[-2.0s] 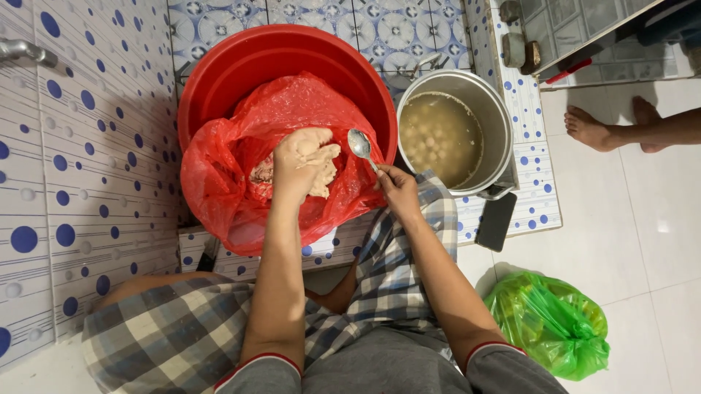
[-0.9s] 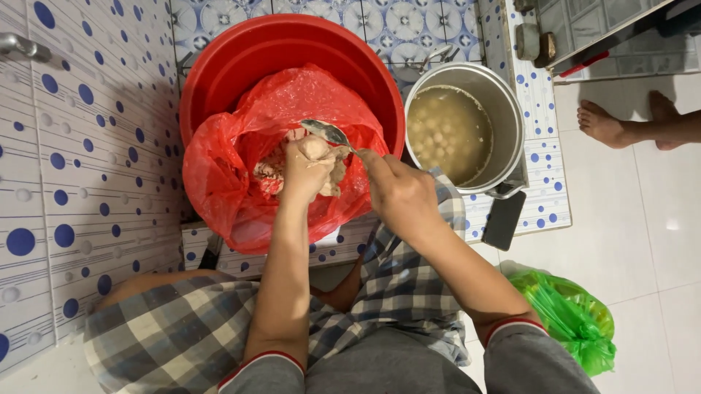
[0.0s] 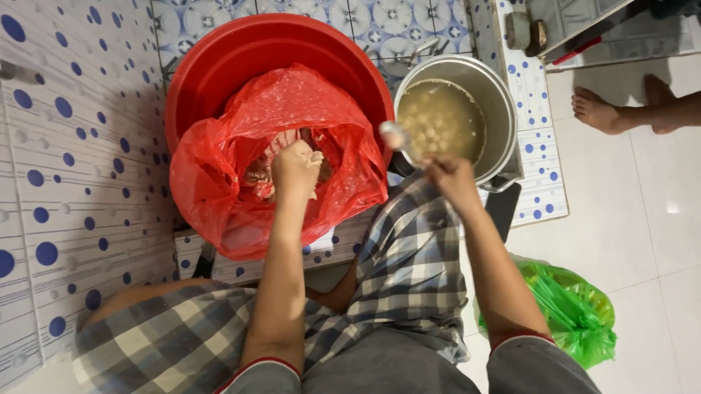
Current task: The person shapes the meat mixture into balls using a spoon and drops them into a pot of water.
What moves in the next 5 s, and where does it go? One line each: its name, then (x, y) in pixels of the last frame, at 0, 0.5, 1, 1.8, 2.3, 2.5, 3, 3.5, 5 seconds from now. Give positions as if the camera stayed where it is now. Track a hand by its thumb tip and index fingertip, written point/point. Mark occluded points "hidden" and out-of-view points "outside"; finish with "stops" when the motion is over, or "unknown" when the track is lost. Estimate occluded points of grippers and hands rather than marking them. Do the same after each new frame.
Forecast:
metal spoon: (403, 146) (447, 147) (359, 170) (341, 175) (359, 154) (361, 147) (358, 148) stops
lump of meat mixture: (309, 162) (306, 164) (315, 170) (290, 158) (297, 160) (303, 159) (316, 164) (310, 162) (303, 158)
left hand: (317, 156)/(313, 158) (317, 152)/(310, 161) (297, 133)/(303, 147) (297, 143)/(295, 135) (313, 146)/(298, 153) (308, 142)/(309, 148) (331, 157)/(326, 155) (321, 140)/(324, 149) (322, 141)/(315, 147)
right hand: (425, 164)/(422, 158) (459, 164)/(458, 161) (387, 188)/(381, 182) (370, 193)/(363, 188) (378, 174)/(371, 169) (377, 168)/(371, 163) stops

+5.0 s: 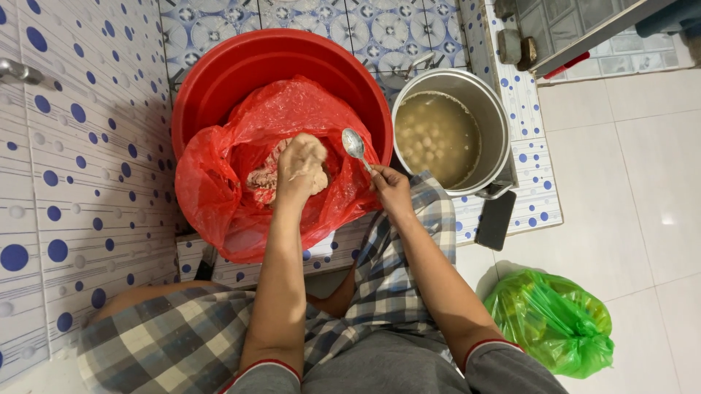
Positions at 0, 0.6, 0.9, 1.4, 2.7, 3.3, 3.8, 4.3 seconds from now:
metal spoon: (358, 152) (346, 141) (330, 149) (338, 165) (356, 188) (388, 170) (440, 152) (452, 130)
lump of meat mixture: (308, 161) (319, 168) (318, 174) (311, 169) (316, 170) (314, 162) (298, 164) (294, 164)
left hand: (326, 144)/(319, 150) (335, 158)/(327, 156) (334, 160)/(331, 163) (322, 164)/(320, 164) (315, 144)/(311, 151) (317, 149)/(318, 146) (310, 158)/(289, 163) (298, 151)/(296, 146)
right hand: (374, 172)/(369, 167) (375, 169)/(368, 159) (364, 173)/(354, 165) (368, 182)/(357, 179) (386, 205)/(379, 198) (422, 193)/(415, 184) (461, 162)/(457, 162) (467, 146)/(468, 148)

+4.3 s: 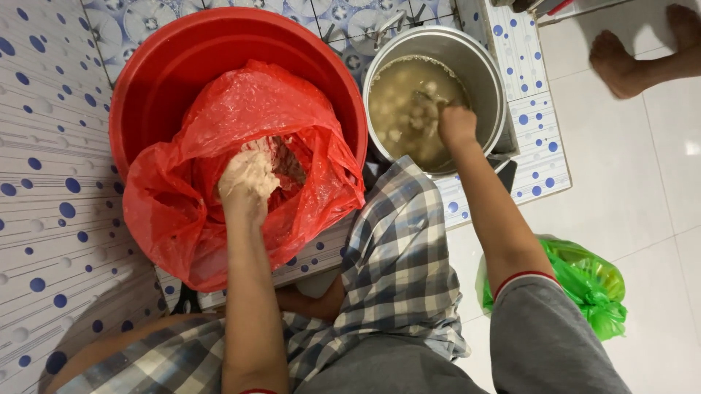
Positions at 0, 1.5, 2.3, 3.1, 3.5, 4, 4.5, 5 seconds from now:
metal spoon: (429, 101) (360, 119) (347, 124) (344, 124) (343, 124) (311, 135) (263, 179) (290, 192)
lump of meat mixture: (251, 173) (264, 180) (256, 185) (254, 181) (250, 182) (257, 180) (271, 188) (267, 183)
small meatball: hidden hidden hidden hidden hidden hidden (258, 173) (275, 194)
left hand: (253, 158)/(249, 153) (280, 165)/(266, 170) (273, 165)/(260, 176) (271, 167)/(263, 167) (257, 158)/(264, 171) (279, 169)/(267, 162) (280, 171)/(279, 178) (284, 179)/(281, 173)
right hand: (447, 117)/(449, 119) (379, 152)/(374, 145) (362, 150)/(358, 145) (360, 151)/(355, 145) (361, 151)/(355, 145) (343, 167)/(335, 159) (311, 202)/(298, 195) (330, 203)/(322, 198)

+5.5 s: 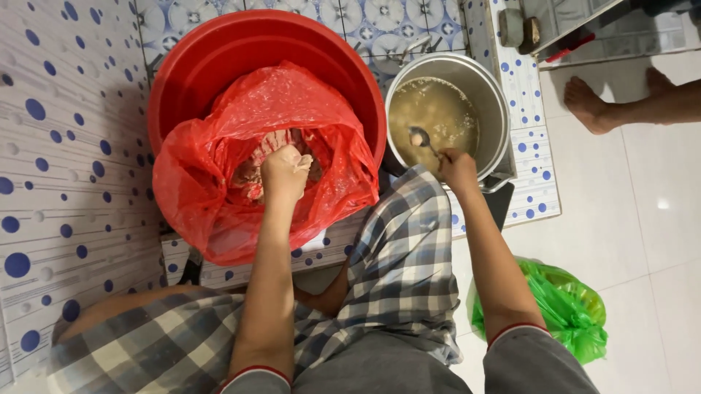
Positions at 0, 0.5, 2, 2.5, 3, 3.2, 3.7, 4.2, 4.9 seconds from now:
metal spoon: (425, 142) (389, 129) (338, 225) (339, 206) (345, 188) (348, 184) stops
lump of meat mixture: (295, 163) (293, 161) (225, 179) (256, 157) (270, 146) (273, 151) (276, 169) stops
left hand: (304, 156)/(303, 163) (299, 142)/(290, 153) (203, 148)/(224, 179) (273, 146)/(258, 147) (288, 132)/(282, 125) (292, 140)/(286, 142) (288, 154)/(288, 155) (308, 161)/(290, 172) (304, 164)/(292, 175)
right hand: (439, 160)/(437, 155) (417, 158)/(414, 153) (364, 236)/(359, 234) (365, 217)/(360, 218) (366, 204)/(362, 202) stops

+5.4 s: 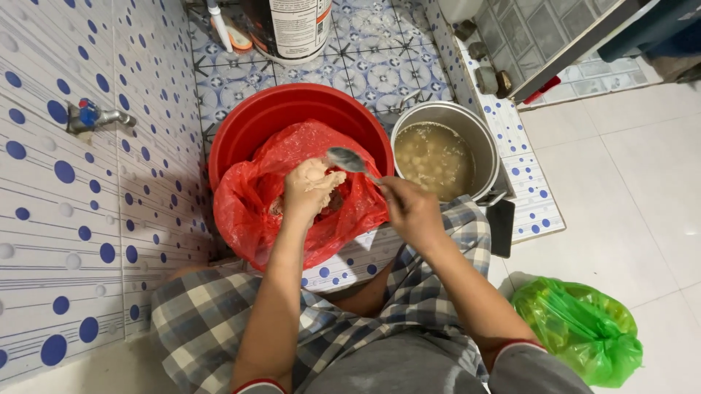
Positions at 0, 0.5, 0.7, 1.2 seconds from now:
metal spoon: (356, 165) (329, 170) (332, 179) (373, 176)
small meatball: (313, 170) (308, 173) (316, 177) (360, 173)
left hand: (337, 173)/(329, 168) (330, 179)/(327, 182) (327, 184)/(325, 180) (324, 191)/(322, 188)
right hand: (384, 190)/(378, 182) (363, 189)/(355, 185) (361, 199)/(353, 191) (395, 191)/(393, 189)

